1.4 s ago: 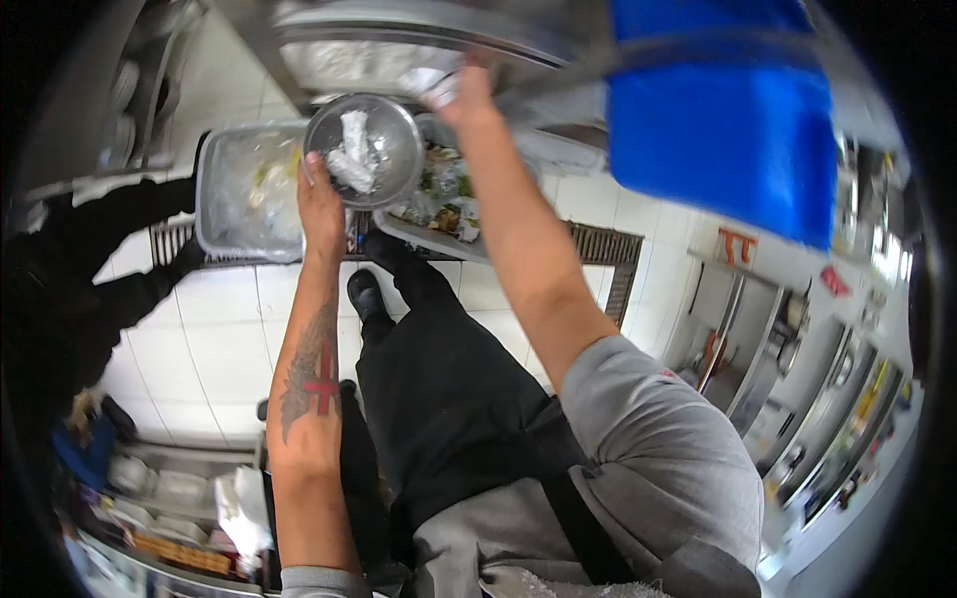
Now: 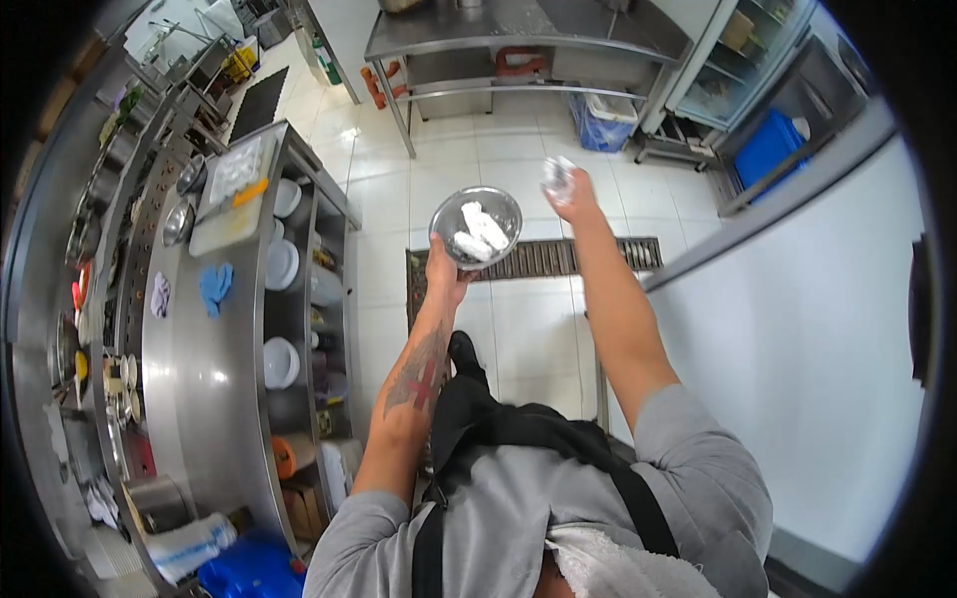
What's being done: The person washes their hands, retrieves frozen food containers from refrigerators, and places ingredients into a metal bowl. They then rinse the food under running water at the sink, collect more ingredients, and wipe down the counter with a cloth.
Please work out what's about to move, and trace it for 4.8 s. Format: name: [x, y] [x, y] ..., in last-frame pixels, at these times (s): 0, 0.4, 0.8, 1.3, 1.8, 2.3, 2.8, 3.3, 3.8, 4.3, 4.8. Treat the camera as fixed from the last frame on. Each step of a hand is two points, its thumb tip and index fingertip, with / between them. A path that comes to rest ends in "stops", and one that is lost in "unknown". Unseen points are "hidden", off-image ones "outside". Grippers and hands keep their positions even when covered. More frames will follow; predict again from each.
small metal bowl with white food pieces: [476, 227] [366, 187] [393, 99] [465, 26] [489, 4] stops
white plastic-wrapped food piece: [558, 179] [651, 298] [635, 215] [633, 42] [674, 88] [618, 9] outside hidden hidden hidden hidden
glass refrigerator door: [778, 202] [766, 254] [823, 220] [823, 220] [823, 220] hidden hidden hidden hidden hidden hidden
left hand: [433, 233]/[453, 230] [339, 190]/[353, 193] [373, 97]/[378, 105] [459, 24]/[458, 27] outside outside outside outside outside [564, 9]/[563, 12] [541, 8]/[542, 16]
right hand: [566, 163]/[556, 160] [661, 289]/[655, 285] [645, 206]/[639, 204] [639, 39]/[634, 36] [680, 84]/[678, 86] [622, 6]/[617, 5] outside outside outside outside [588, 37]/[589, 40]

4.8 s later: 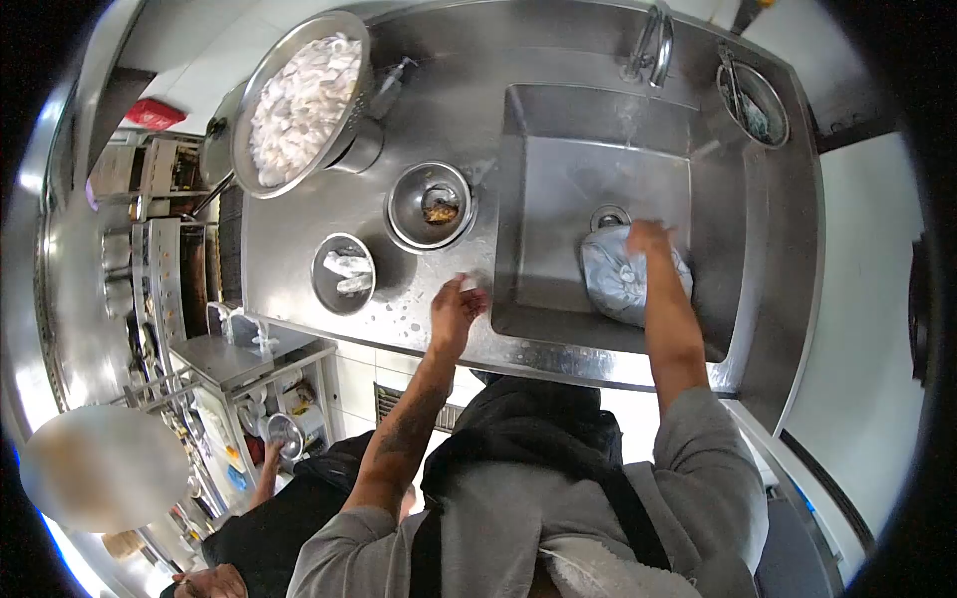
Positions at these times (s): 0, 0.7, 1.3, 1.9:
small metal bowl with white food pieces: [342, 272] [266, 372] [240, 475] [222, 508]
left hand: [455, 278]/[468, 275] [278, 384]/[285, 387] [258, 479]/[262, 481] [241, 515]/[243, 516]
right hand: [623, 217]/[628, 212] [444, 295]/[443, 265] [239, 330]/[225, 315] [192, 346]/[194, 341]

